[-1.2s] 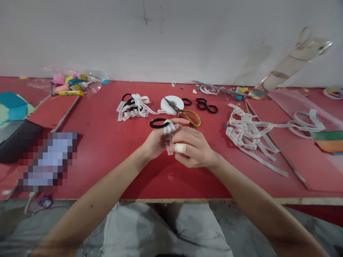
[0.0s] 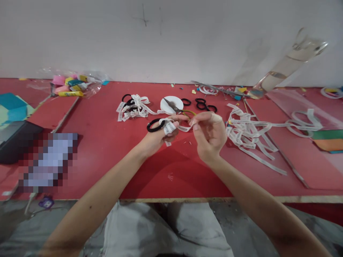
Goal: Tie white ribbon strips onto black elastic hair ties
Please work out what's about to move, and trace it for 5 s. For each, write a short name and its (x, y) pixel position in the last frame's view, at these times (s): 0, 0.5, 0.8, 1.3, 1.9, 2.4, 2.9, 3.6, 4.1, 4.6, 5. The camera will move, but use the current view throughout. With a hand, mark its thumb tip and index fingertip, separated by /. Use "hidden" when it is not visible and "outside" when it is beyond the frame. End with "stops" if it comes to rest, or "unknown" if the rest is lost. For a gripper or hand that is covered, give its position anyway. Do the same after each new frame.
black elastic hair tie: (155, 126) (163, 132) (165, 133) (167, 135) (161, 128) (162, 124) (156, 126) (141, 122) (152, 127) (155, 130) (156, 131)
white printed ribbon strip: (172, 128) (180, 128) (182, 130) (181, 131) (173, 128) (175, 129) (168, 127) (156, 122) (163, 127) (164, 128) (166, 127)
left hand: (181, 122)/(186, 121) (187, 130)/(195, 135) (191, 140)/(194, 133) (194, 140)/(194, 137) (181, 118)/(194, 138) (188, 131)/(189, 131) (176, 113)/(188, 111) (161, 108)/(166, 98) (173, 118)/(180, 108) (173, 119)/(183, 119) (173, 118)/(184, 117)
right hand: (195, 125)/(196, 120) (204, 113)/(204, 110) (203, 112)/(205, 110) (204, 113)/(203, 110) (201, 113)/(202, 111) (198, 113)/(198, 112) (196, 116)/(198, 114) (172, 138)/(168, 134) (169, 138)/(165, 134) (170, 134)/(166, 133) (175, 132)/(168, 130)

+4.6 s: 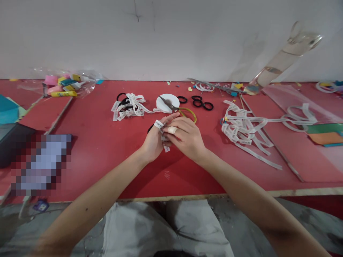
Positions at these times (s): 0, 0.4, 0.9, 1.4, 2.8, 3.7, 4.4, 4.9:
black elastic hair tie: (150, 129) (152, 129) (152, 131) (156, 133) (152, 130) (153, 131) (151, 127) (152, 125)
left hand: (168, 117)/(179, 116) (168, 116)/(180, 115) (167, 116)/(171, 127) (170, 116)/(171, 132) (166, 119)/(177, 118) (169, 119)/(178, 120) (169, 119)/(178, 114) (168, 118)/(179, 112)
right hand: (166, 132)/(161, 132) (170, 130)/(164, 129) (170, 130)/(166, 131) (174, 130)/(167, 128) (172, 131)/(168, 127) (170, 129)/(168, 127) (171, 124)/(173, 122) (172, 127)/(175, 119)

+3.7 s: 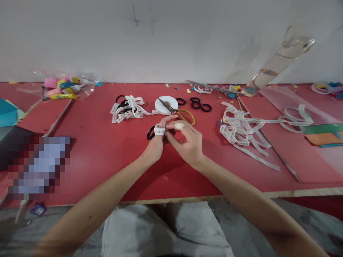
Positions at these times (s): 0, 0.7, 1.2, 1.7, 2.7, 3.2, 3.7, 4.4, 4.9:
left hand: (167, 121)/(176, 122) (167, 121)/(176, 116) (166, 120)/(177, 114) (163, 114)/(172, 125) (163, 115)/(176, 120) (163, 115)/(177, 120) (163, 116)/(170, 127) (171, 118)/(183, 123) (172, 118)/(184, 123)
right hand: (169, 131)/(166, 129) (168, 127)/(171, 124) (170, 129)/(173, 121) (164, 135)/(169, 124) (166, 129)/(164, 126) (165, 131)/(160, 131) (167, 129)/(166, 131) (171, 129)/(173, 130) (175, 130)/(177, 131)

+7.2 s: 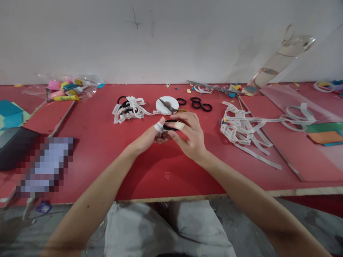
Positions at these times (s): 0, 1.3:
left hand: (164, 116)/(166, 135) (161, 113)/(173, 119)
right hand: (170, 130)/(165, 126) (169, 133)/(162, 133)

